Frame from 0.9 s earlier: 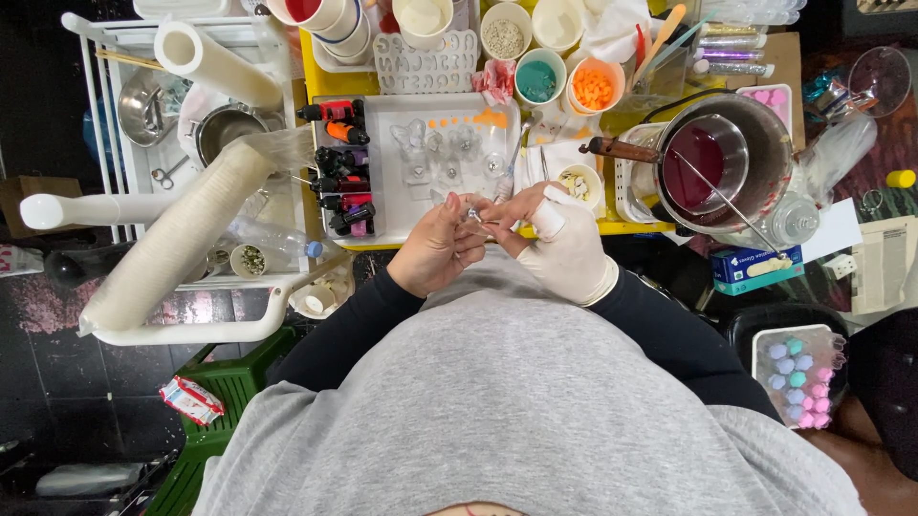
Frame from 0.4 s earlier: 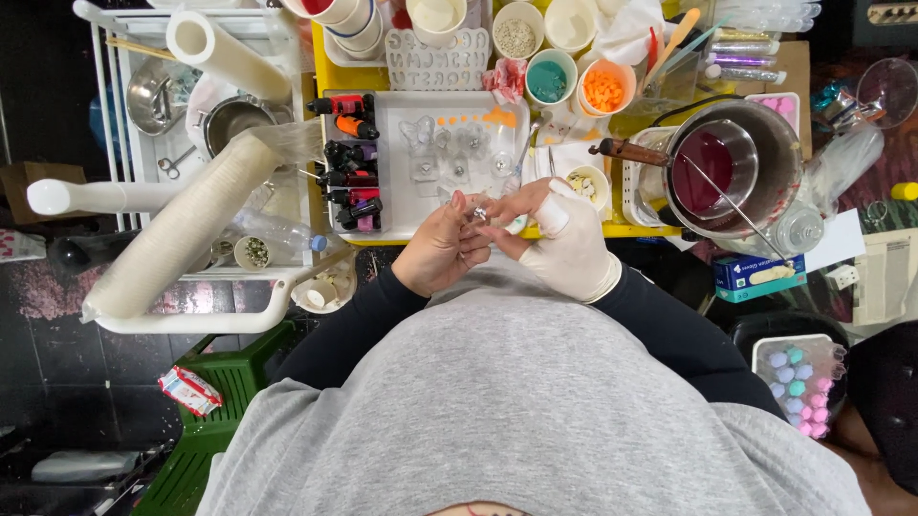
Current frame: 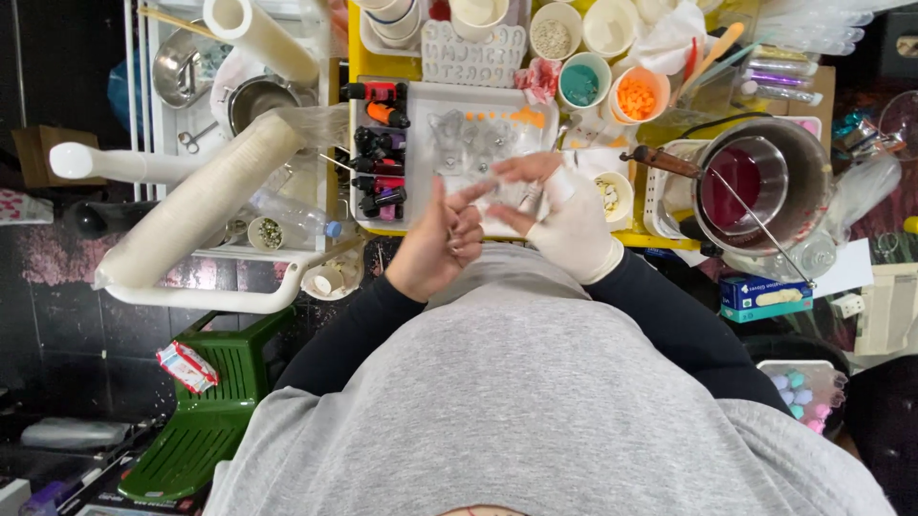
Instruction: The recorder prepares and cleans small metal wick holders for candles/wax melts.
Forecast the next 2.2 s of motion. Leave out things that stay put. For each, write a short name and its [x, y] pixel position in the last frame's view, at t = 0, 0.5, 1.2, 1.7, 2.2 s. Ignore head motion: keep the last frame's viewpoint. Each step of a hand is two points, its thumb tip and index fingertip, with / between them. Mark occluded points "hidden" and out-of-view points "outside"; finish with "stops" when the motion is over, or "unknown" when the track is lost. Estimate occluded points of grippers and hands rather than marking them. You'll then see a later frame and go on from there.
bunch of small metal wick holders: [458, 238] [387, 234] [453, 224] [472, 234] [453, 233]
left hand: [434, 177]/[493, 188] [353, 189]/[394, 170] [420, 168]/[481, 157] [449, 172]/[514, 171] [435, 179]/[487, 170]
right hand: [491, 219]/[507, 181] [433, 219]/[425, 196] [479, 239]/[479, 209] [487, 254]/[475, 214] [497, 197]/[495, 188]

